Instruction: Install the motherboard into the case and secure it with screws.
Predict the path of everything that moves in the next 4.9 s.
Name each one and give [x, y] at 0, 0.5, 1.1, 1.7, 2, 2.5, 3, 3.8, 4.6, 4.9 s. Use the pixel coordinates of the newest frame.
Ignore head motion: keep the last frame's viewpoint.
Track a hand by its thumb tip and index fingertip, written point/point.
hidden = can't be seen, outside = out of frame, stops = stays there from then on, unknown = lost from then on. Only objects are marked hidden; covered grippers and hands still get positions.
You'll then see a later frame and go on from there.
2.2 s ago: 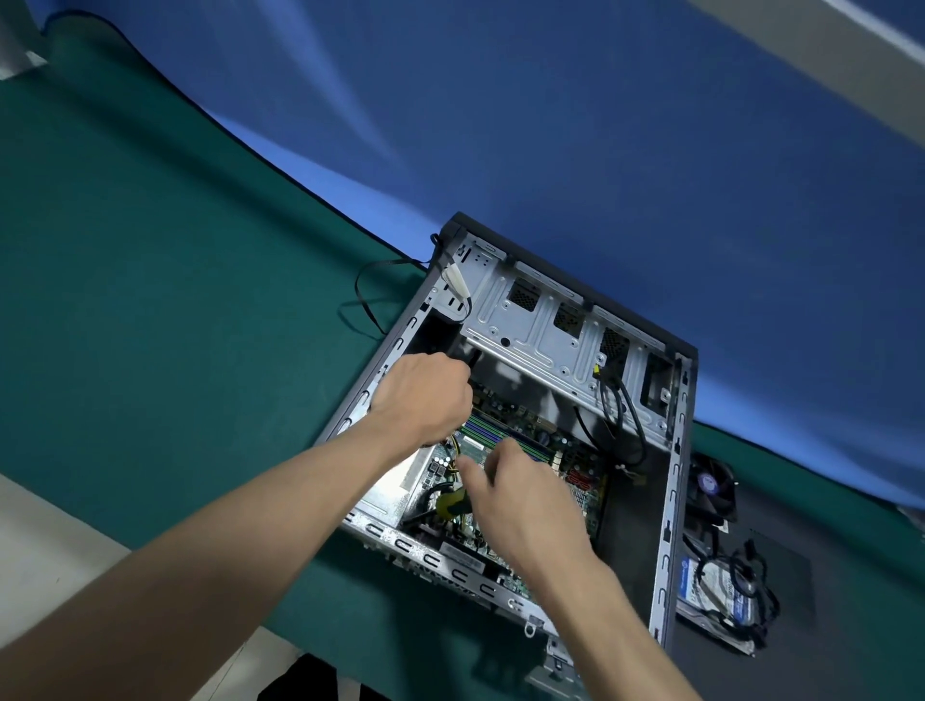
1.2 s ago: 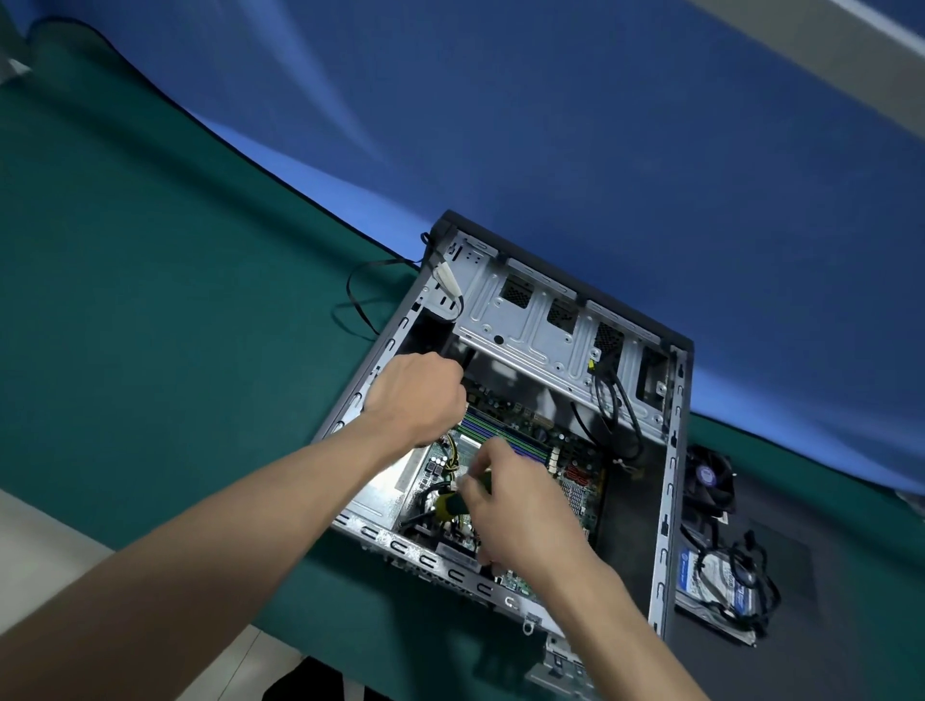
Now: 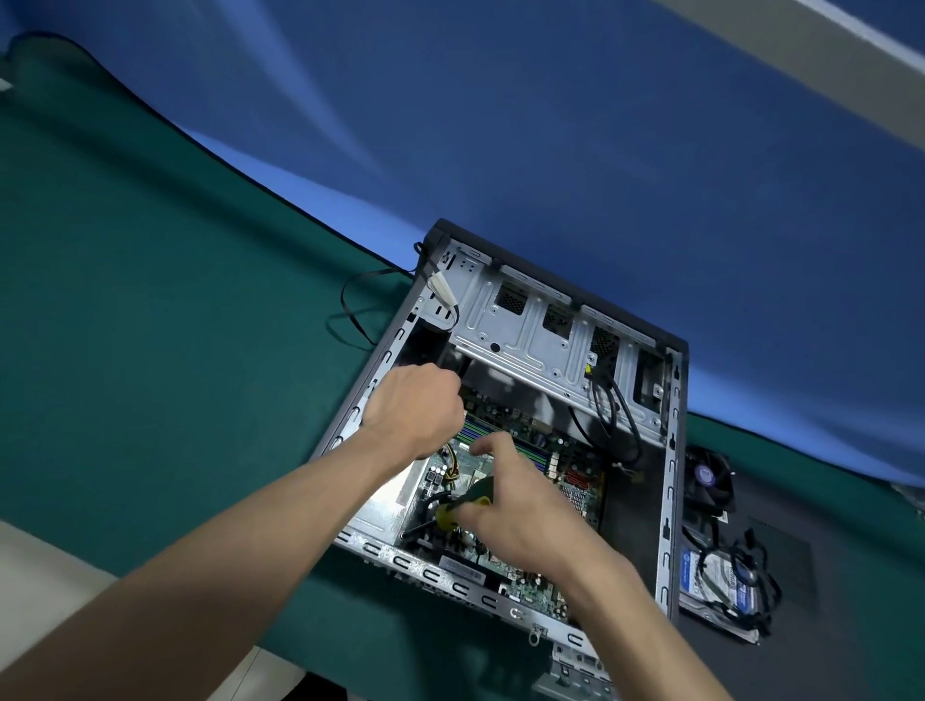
yellow and green screwdriver: [448, 515] [448, 514] [446, 517] [437, 511] [435, 495] [442, 484] [428, 503] [569, 497] [664, 585] [633, 576]
left hand: [444, 387]/[437, 409] [445, 387]/[436, 407] [443, 388]/[437, 409] [443, 393]/[436, 410] [445, 393]/[435, 409] [444, 392]/[434, 409] [441, 392]/[433, 408] [457, 390]/[460, 410] [690, 518]/[666, 536] [687, 517]/[660, 533]
right hand: [448, 498]/[464, 458] [455, 462]/[478, 466] [445, 485]/[463, 463] [434, 496]/[443, 442] [406, 495]/[419, 449] [413, 471]/[436, 450] [439, 456]/[457, 424] [577, 502]/[598, 488] [644, 575]/[665, 612] [632, 577]/[631, 579]

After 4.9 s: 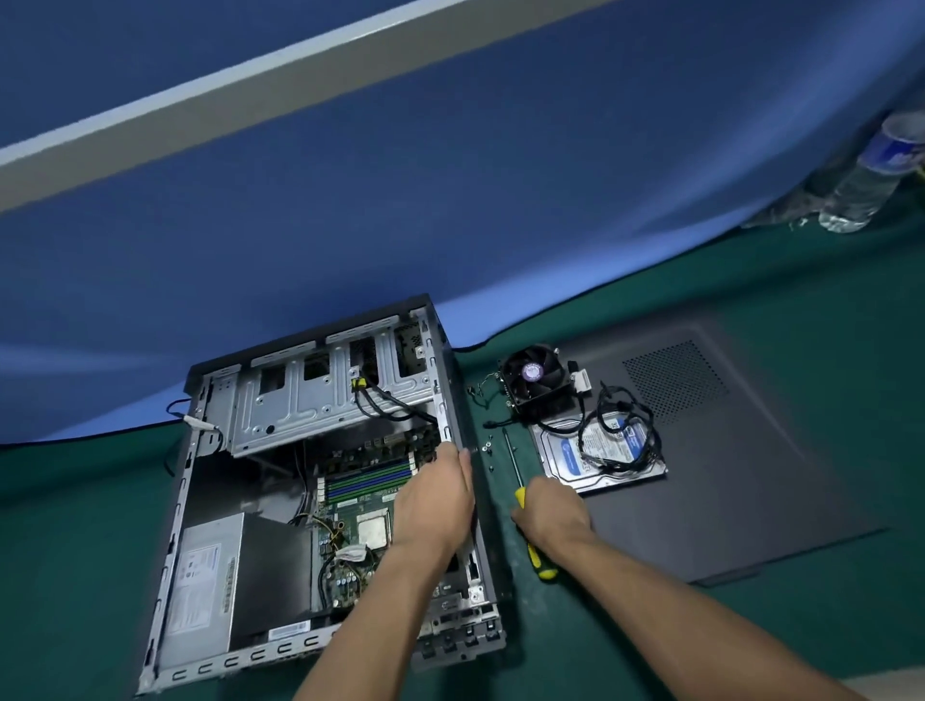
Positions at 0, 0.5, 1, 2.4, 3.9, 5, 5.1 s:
yellow and green screwdriver: [523, 500] [524, 527] [524, 527] [524, 527] [524, 527] hidden hidden
black cable with yellow connector: [387, 412] [387, 412] [385, 411] [379, 463] [409, 485] [366, 450] [368, 466]
long black front-panel cable: [409, 409] [409, 409] [406, 406] [351, 440] [429, 471] [416, 464] [415, 475]
left hand: [462, 443]/[456, 470] [462, 445]/[457, 468] [362, 412]/[364, 405] [366, 457]/[369, 469] [371, 499]/[365, 506] [386, 468]/[397, 469] [397, 487]/[408, 493]
right hand: [520, 503]/[531, 502] [476, 427]/[484, 451] [442, 390]/[458, 397] [434, 392]/[452, 399] [425, 394]/[460, 396] [386, 493]/[402, 483] [384, 493]/[393, 483]

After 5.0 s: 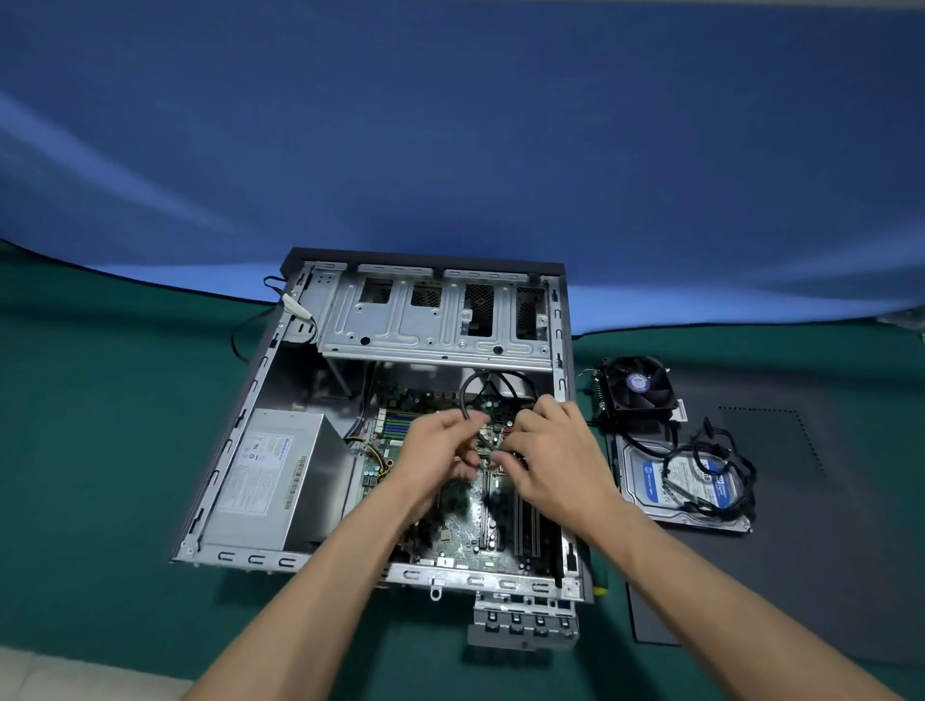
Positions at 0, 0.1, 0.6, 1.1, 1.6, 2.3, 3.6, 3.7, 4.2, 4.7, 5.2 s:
black cable with yellow connector: [468, 397] [468, 414] [495, 443] stops
long black front-panel cable: [503, 431] [500, 441] [506, 441] [531, 464] [537, 468] [553, 453] stops
left hand: [484, 423]/[493, 428] [491, 446]/[501, 457] [494, 482]/[493, 493] [487, 524]/[500, 525] [494, 551]/[512, 554] [538, 530]/[529, 531] [537, 539]/[528, 540] [536, 537]/[528, 541] [534, 539]/[531, 539] [537, 540]/[529, 541] [530, 525]/[531, 531]
right hand: [484, 448]/[494, 444] [484, 447]/[486, 440] [541, 427]/[551, 404] [577, 409]/[577, 425] [599, 423]/[579, 456] [607, 429]/[587, 457] [608, 441]/[584, 464] stops

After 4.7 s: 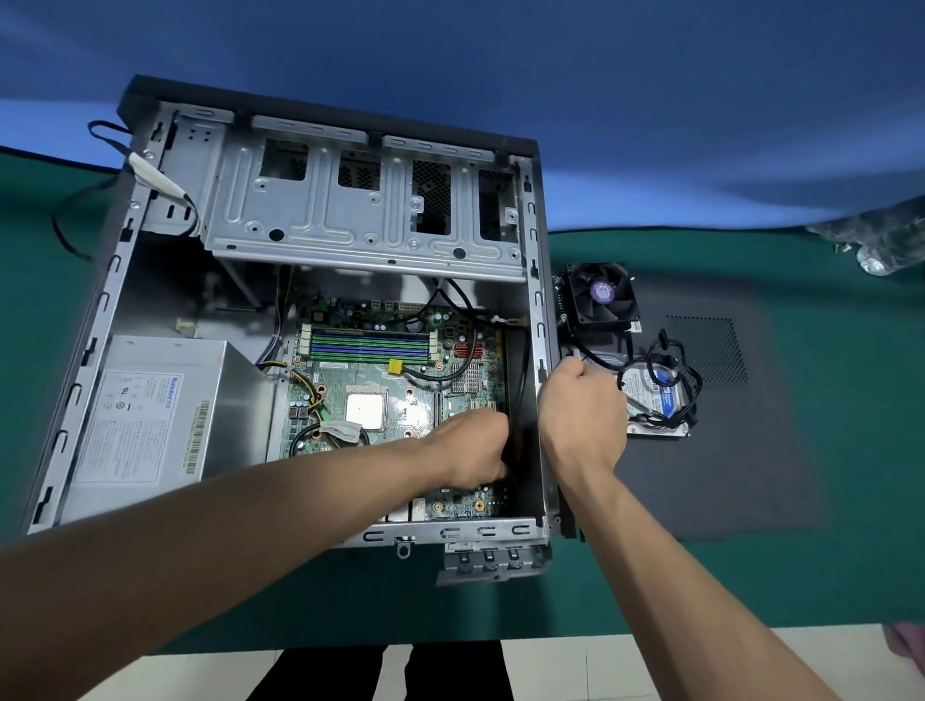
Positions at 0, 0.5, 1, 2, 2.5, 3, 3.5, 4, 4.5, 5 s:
black cable with yellow connector: [462, 371] [462, 371] [462, 371] [462, 371] [462, 371] [462, 371] [458, 369] [471, 375] [500, 368] [492, 326]
long black front-panel cable: [522, 376] [521, 375] [521, 377] [526, 389] [529, 395] [511, 377] [498, 384] stops
left hand: [496, 462]/[486, 463] [488, 447]/[488, 453] [483, 458]/[479, 461] [486, 460]/[478, 465] [482, 454]/[481, 459] [476, 437]/[485, 450] [412, 372]/[416, 347] [406, 377]/[430, 366] [485, 383]/[477, 405] [483, 322]/[494, 356]
right hand: [586, 365]/[556, 393] [585, 366]/[556, 393] [583, 364]/[556, 390] [581, 361]/[552, 388] [583, 363]/[554, 386] [585, 355]/[559, 378] [585, 339]/[554, 369] [587, 344]/[546, 367] [584, 347]/[548, 369] [586, 350]/[555, 370]

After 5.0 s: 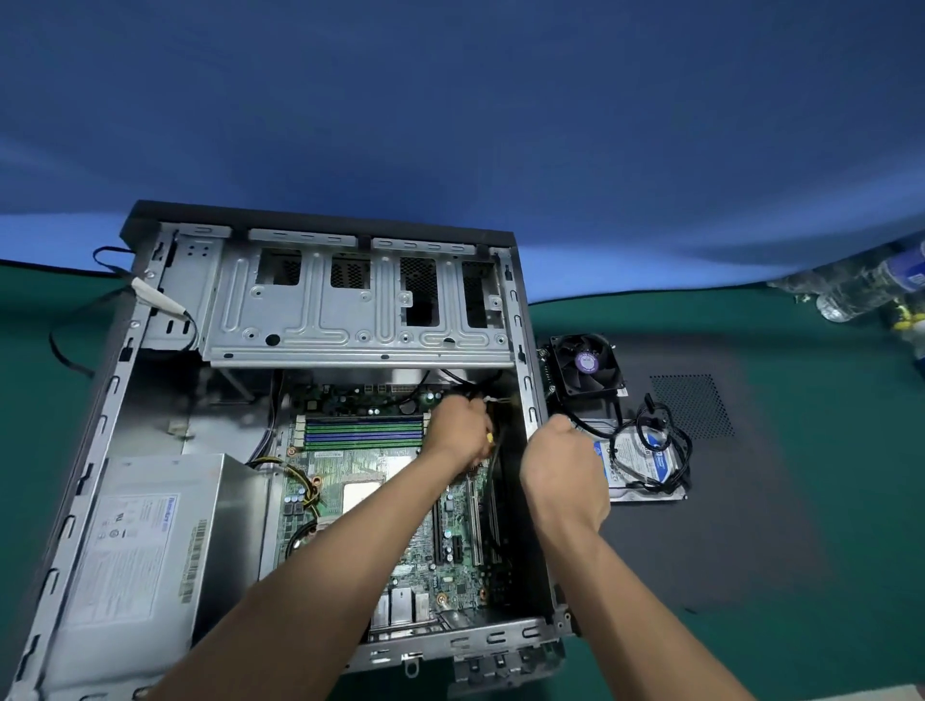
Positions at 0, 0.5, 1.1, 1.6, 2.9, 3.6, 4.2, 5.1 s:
left hand: [475, 399]/[488, 434] [479, 427]/[477, 437] [482, 420]/[481, 412] [479, 419]/[478, 411] [488, 416]/[484, 411] [487, 415]/[479, 412] [484, 419]/[478, 422] [489, 418]/[488, 412]

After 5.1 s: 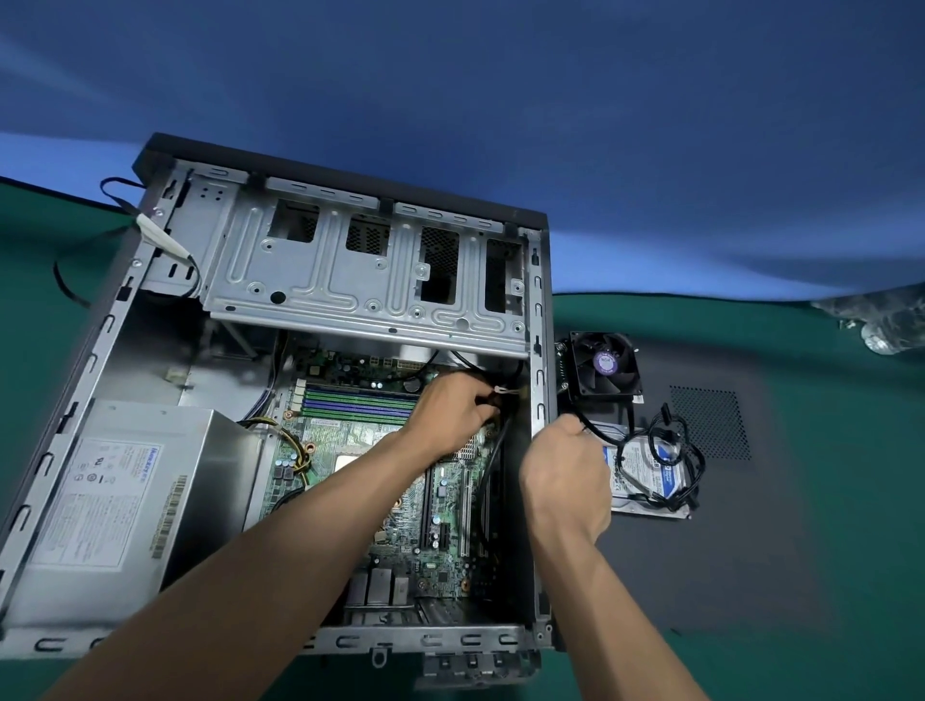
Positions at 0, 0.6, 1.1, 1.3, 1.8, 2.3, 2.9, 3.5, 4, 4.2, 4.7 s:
left hand: [495, 408]/[494, 402] [494, 415]/[491, 410] [491, 411]/[490, 414] [494, 413]/[493, 416] [493, 406]/[487, 394] [502, 408]/[495, 401] [493, 409]/[489, 416] [482, 408]/[484, 404] [498, 413]/[488, 415] [500, 410]/[489, 420] [497, 391]/[489, 392]

